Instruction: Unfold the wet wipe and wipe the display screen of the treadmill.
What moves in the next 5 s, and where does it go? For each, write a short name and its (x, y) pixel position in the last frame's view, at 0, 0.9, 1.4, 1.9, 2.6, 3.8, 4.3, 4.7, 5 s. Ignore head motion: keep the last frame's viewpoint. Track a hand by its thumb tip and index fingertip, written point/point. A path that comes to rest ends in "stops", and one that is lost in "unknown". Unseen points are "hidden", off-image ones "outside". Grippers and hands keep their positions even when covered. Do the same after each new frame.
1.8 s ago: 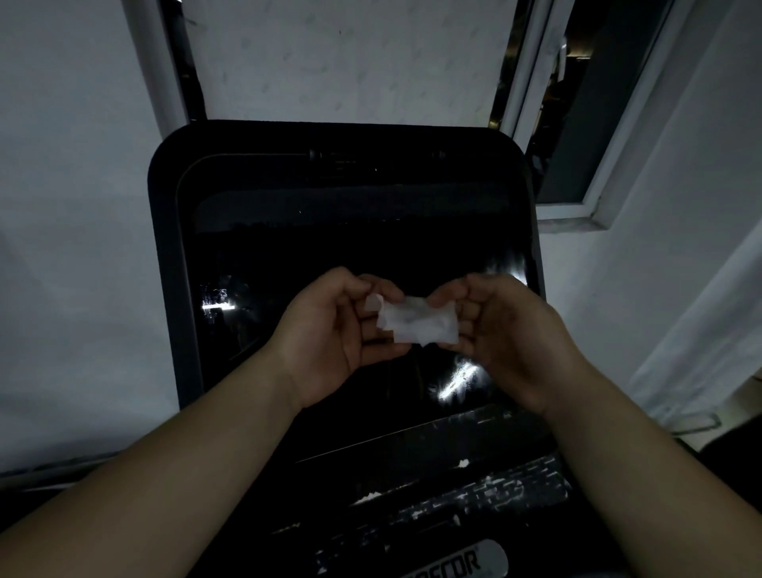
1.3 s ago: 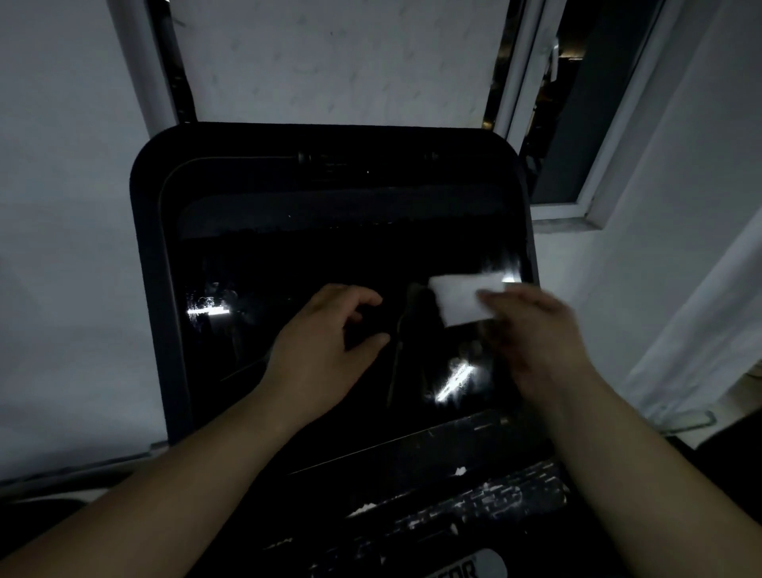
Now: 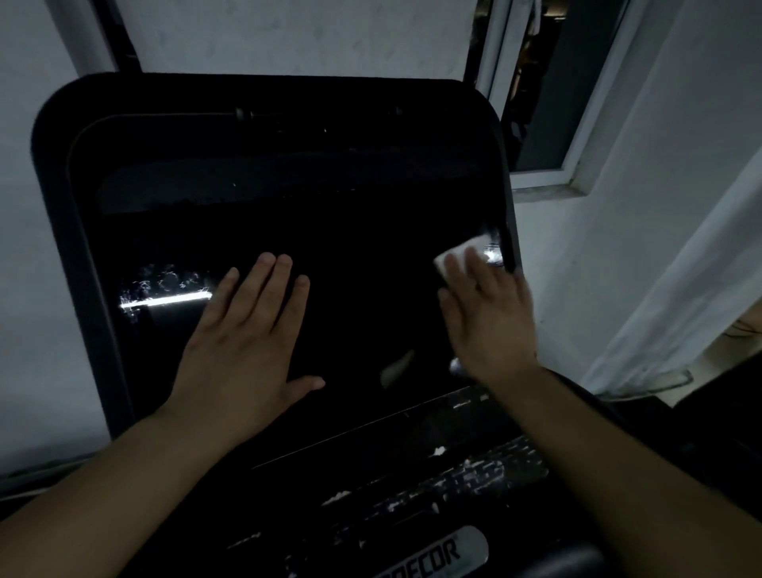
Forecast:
white wet wipe: (464, 260) (486, 313) (475, 354) (496, 360) (385, 356) (234, 300) (167, 324) (147, 239) (186, 422)
left hand: (315, 383)/(292, 277) (316, 384)/(293, 276) (319, 381)/(294, 275) (321, 379)/(294, 275) (226, 420)/(194, 304) (218, 426)/(178, 308) (161, 482)/(108, 362) (153, 508)/(108, 363) (153, 500)/(109, 360)
right hand: (448, 290)/(455, 260) (459, 343)/(469, 314) (440, 389)/(455, 355) (456, 389)/(477, 358) (351, 409)/(369, 365) (251, 355)/(232, 328) (185, 383)/(168, 356) (161, 301)/(161, 269) (197, 487)/(183, 448)

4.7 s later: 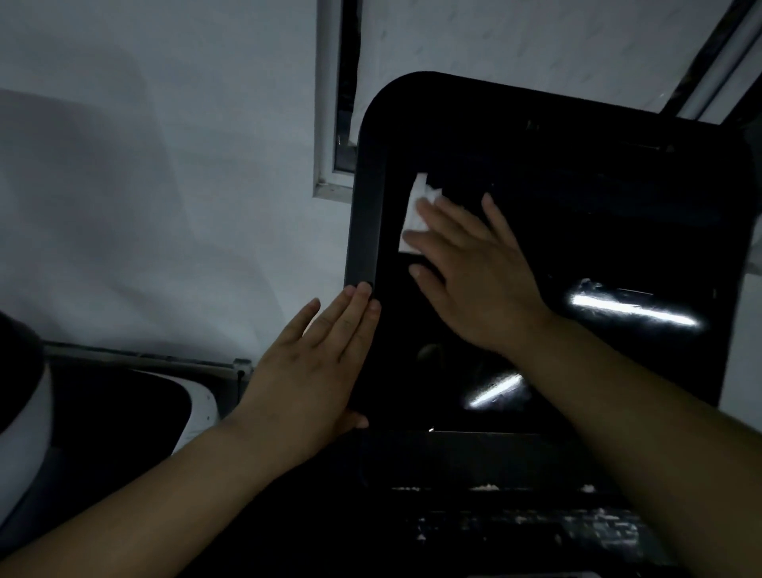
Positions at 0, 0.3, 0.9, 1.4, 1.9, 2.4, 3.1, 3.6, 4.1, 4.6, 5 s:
white wet wipe: (420, 214) (396, 373) (468, 399) (557, 405) (690, 421) (699, 275) (652, 357) (721, 357) outside outside outside
left hand: (358, 431)/(362, 305) (359, 424)/(364, 303) (478, 412)/(466, 306) (490, 431)/(500, 328) (456, 450)/(476, 339) (460, 450)/(474, 339) (530, 420)/(534, 304) (558, 384)/(565, 258) (655, 476)/(634, 308) outside unknown
right hand: (419, 269)/(413, 241) (398, 429)/(388, 392) (463, 464)/(446, 425) (546, 473)/(536, 425) (663, 452)/(657, 422) (696, 308)/(680, 293) (656, 371)/(646, 348) (735, 360)/(724, 353) outside outside unknown

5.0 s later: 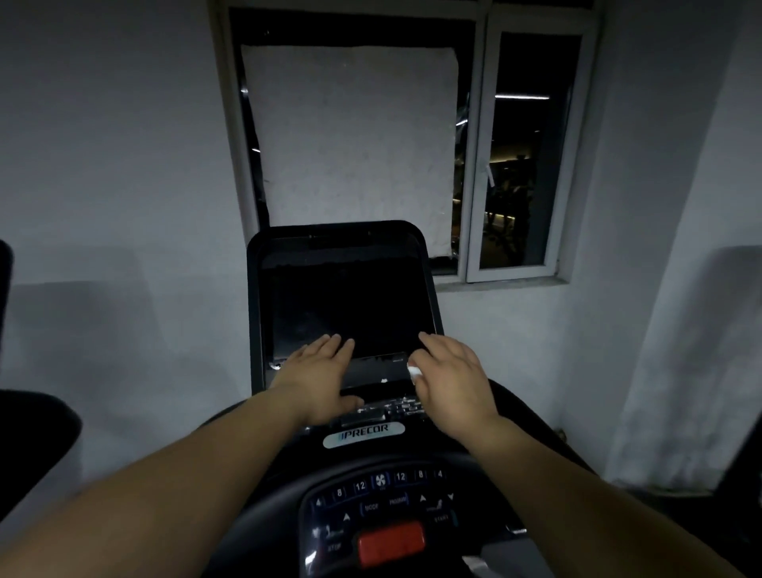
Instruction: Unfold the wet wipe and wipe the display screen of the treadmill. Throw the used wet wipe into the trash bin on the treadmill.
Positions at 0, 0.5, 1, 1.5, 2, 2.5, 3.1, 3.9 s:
white wet wipe: (414, 372) (468, 536) outside outside outside outside outside hidden
left hand: (364, 397)/(352, 332) outside/(407, 478) outside outside outside outside outside outside
right hand: (424, 385)/(418, 373) (480, 564)/(475, 547) outside outside outside outside outside outside

